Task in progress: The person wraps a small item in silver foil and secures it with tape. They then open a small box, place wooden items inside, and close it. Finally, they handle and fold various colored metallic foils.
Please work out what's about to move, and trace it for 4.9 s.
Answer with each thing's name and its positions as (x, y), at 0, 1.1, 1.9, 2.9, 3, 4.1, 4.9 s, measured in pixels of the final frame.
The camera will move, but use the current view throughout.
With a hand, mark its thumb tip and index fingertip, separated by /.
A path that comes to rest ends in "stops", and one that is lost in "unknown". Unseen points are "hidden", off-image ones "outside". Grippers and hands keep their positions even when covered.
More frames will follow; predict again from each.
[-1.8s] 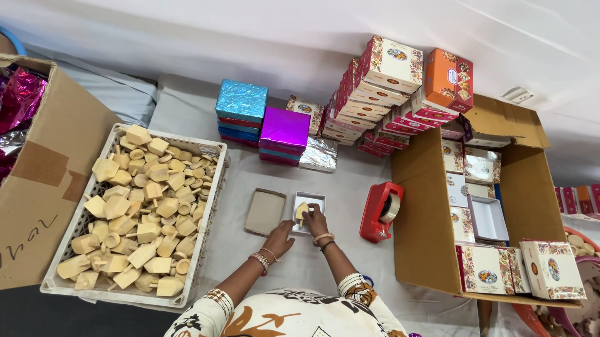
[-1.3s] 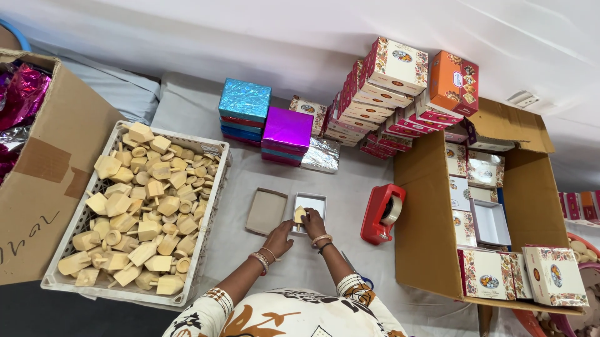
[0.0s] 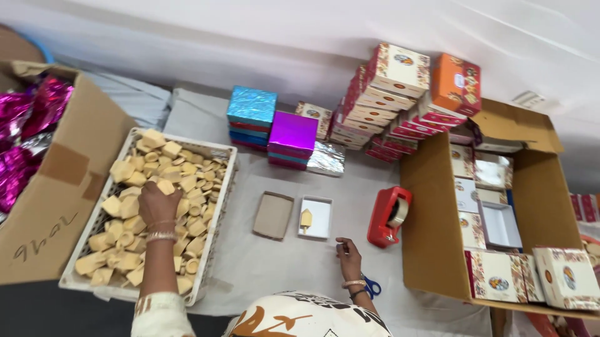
wooden spinning top with stem: (166, 187) (330, 212) (328, 211) (326, 213) (326, 214) (320, 215) (320, 215)
left hand: (181, 190)/(156, 186) (305, 230)/(309, 225) (303, 234)/(309, 225) (303, 236)/(307, 224) (302, 236)/(307, 224) (185, 209)/(187, 204) (214, 190)/(212, 185)
right hand: (338, 245)/(337, 240) (326, 218)/(324, 206) (323, 214)/(324, 204) (322, 221)/(325, 204) (322, 222)/(326, 204) (315, 280)/(319, 267) (321, 284)/(325, 271)

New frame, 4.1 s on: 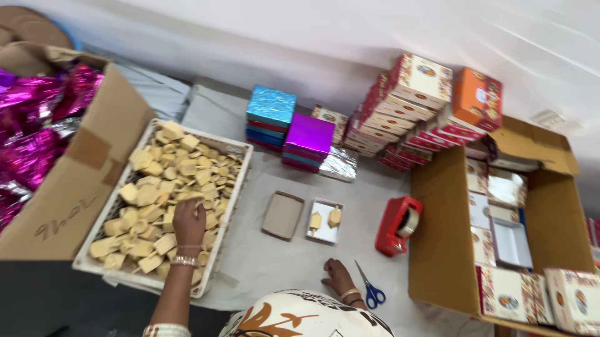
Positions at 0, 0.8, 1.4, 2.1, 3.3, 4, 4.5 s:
small round wooden top: hidden hidden hidden (305, 241) (327, 260) (308, 235) (316, 240)
left hand: (201, 204)/(203, 199) (227, 187)/(226, 183) (180, 156)/(177, 149) (300, 237)/(302, 226) (178, 167)/(178, 165) (302, 232)/(308, 225) (314, 246)/(319, 232)
right hand: (322, 283)/(327, 270) (327, 288)/(332, 275) (329, 287)/(333, 273) (304, 237)/(298, 230) (327, 256)/(322, 252) (310, 237)/(314, 231) (320, 244)/(323, 238)

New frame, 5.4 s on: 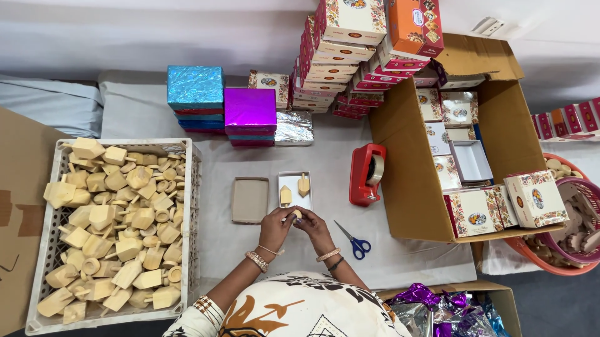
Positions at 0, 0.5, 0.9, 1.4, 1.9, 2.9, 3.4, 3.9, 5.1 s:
left hand: (294, 216)/(295, 208) (301, 237)/(301, 216) (301, 228)/(303, 214) (303, 211)/(305, 199) (301, 212)/(304, 200) (302, 207)/(306, 202) (295, 201)/(297, 198) (285, 211)/(282, 191) (253, 233)/(253, 227)
right hand: (298, 220)/(295, 208) (303, 228)/(304, 216) (308, 227)/(309, 218) (322, 214)/(323, 209) (321, 211)/(320, 205) (318, 200)/(316, 193) (322, 199)/(321, 192) (309, 198)/(309, 184) (310, 225)/(309, 219)

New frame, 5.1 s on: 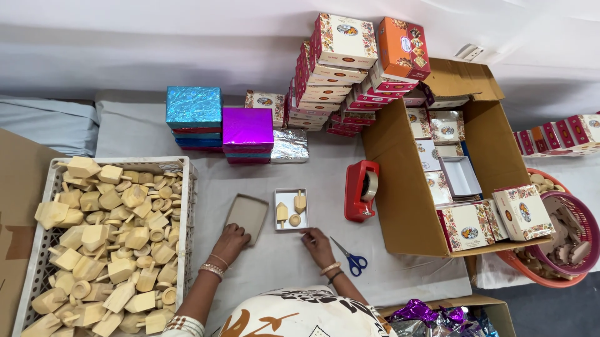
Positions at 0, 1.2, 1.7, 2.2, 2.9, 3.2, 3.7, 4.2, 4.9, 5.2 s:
floral printed box lid: (246, 219) (276, 258) (294, 217) (293, 213) (294, 211) (300, 207) (309, 214) stops
left hand: (247, 247)/(247, 241) (260, 248)/(259, 236) (278, 206)/(277, 191) (277, 202)/(277, 188) (309, 231)/(303, 198) (309, 231)/(308, 199) (296, 237)/(299, 214) (306, 260)/(312, 255) (393, 325)/(398, 315) (393, 326)/(389, 318)
right hand: (304, 238)/(302, 231) (290, 266)/(293, 246) (306, 224)/(311, 209) (307, 218)/(310, 206) (321, 235)/(321, 224) (348, 281)/(349, 274) (365, 297)/(365, 291) (431, 333)/(437, 332) outside outside

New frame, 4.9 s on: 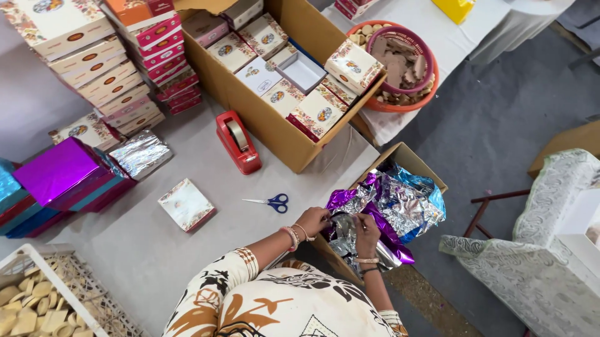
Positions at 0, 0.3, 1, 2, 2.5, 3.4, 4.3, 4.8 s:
folded silver foil sheet: (354, 242) (353, 240) (332, 244) (184, 237) (31, 313) outside outside outside
purple foil sheet: (375, 220) (375, 220) (366, 224) (352, 230) (276, 224) (250, 208) (95, 250) (103, 241)
left hand: (330, 225)/(329, 215) (331, 226)/(324, 223) (292, 222)/(296, 218) (137, 260)/(138, 248) (18, 316)/(7, 306) outside (93, 280)/(21, 280) (66, 274)/(48, 271)
right hand: (355, 216)/(357, 214) (341, 230)/(357, 217) (377, 230)/(381, 222) (390, 203)/(389, 184) (276, 200)/(273, 188) (250, 187)/(245, 178) (106, 222)/(92, 206) (128, 191)/(126, 198)

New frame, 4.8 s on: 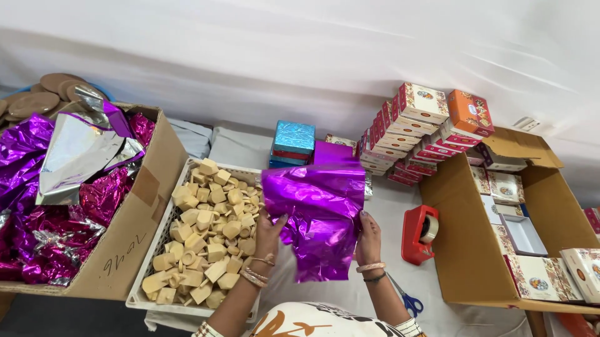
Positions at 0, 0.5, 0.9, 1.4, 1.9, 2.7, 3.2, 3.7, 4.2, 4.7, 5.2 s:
purple foil sheet: (316, 220) (316, 210) (290, 231) (148, 168) (48, 174) (106, 155) (68, 166) stops
crumpled magenta foil sheet: (14, 253) (14, 253) (14, 253) (14, 253) (14, 253) (14, 253) outside outside outside outside outside
left hand: (286, 216)/(280, 206) (274, 205)/(277, 202) (266, 221)/(259, 209) (140, 180)/(129, 171) (122, 181)/(117, 168) (147, 167)/(134, 155) (39, 234)/(14, 228) outside outside outside outside
right hand: (362, 212)/(354, 213) (352, 214)/(350, 203) (335, 215)/(335, 212) (330, 227)/(325, 224) (352, 248)/(349, 244) (361, 252)/(360, 250) (358, 252)/(357, 251) (352, 251)/(350, 249) (354, 249)/(352, 247) (351, 243)/(348, 241) (342, 238)/(338, 236)

